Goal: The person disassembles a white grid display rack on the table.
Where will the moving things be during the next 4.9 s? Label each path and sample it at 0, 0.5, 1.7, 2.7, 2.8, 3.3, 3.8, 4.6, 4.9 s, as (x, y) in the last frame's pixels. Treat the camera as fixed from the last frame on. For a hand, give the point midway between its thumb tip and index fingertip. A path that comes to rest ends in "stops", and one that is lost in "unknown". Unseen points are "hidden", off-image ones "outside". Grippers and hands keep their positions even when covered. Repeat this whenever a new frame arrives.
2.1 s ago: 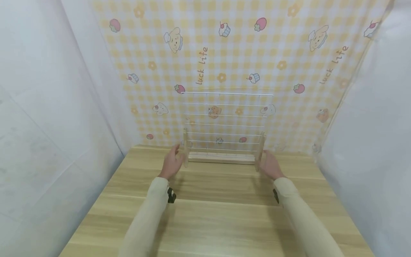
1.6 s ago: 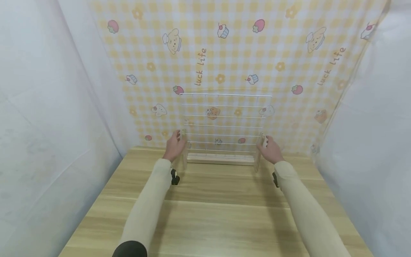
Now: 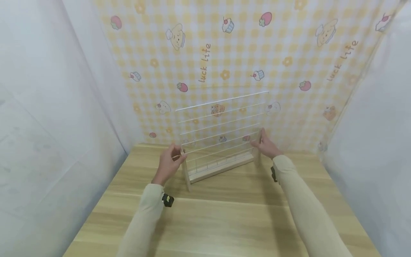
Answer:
white wire grid panel: (223, 136) (222, 140) (222, 139) (221, 135) (221, 132) (221, 124) (219, 115) (249, 102) (260, 114)
right hand: (256, 135) (239, 130) (224, 127) (228, 119) (228, 117) (228, 108) (228, 100) (257, 91) (268, 101)

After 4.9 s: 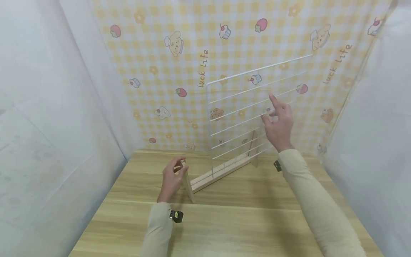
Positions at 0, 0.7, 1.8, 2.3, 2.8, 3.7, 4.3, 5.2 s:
white wire grid panel: (258, 118) (265, 152) (275, 183) (277, 191) (280, 195) (282, 199) (280, 201) (273, 202)
left hand: (185, 163) (185, 163) (185, 165) (185, 166) (184, 167) (184, 170) (184, 175) (186, 185)
right hand: (266, 104) (271, 137) (270, 163) (271, 170) (271, 175) (273, 177) (273, 179) (264, 180)

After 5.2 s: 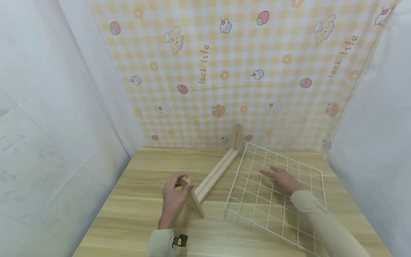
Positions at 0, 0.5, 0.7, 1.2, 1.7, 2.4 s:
white wire grid panel: (276, 198) (275, 198) (274, 198) (272, 195) (270, 192) (268, 188)
left hand: (188, 182) (191, 185) (193, 187) (201, 191) (208, 192) (209, 191)
right hand: (267, 176) (265, 177) (264, 177) (259, 178) (255, 179) (253, 176)

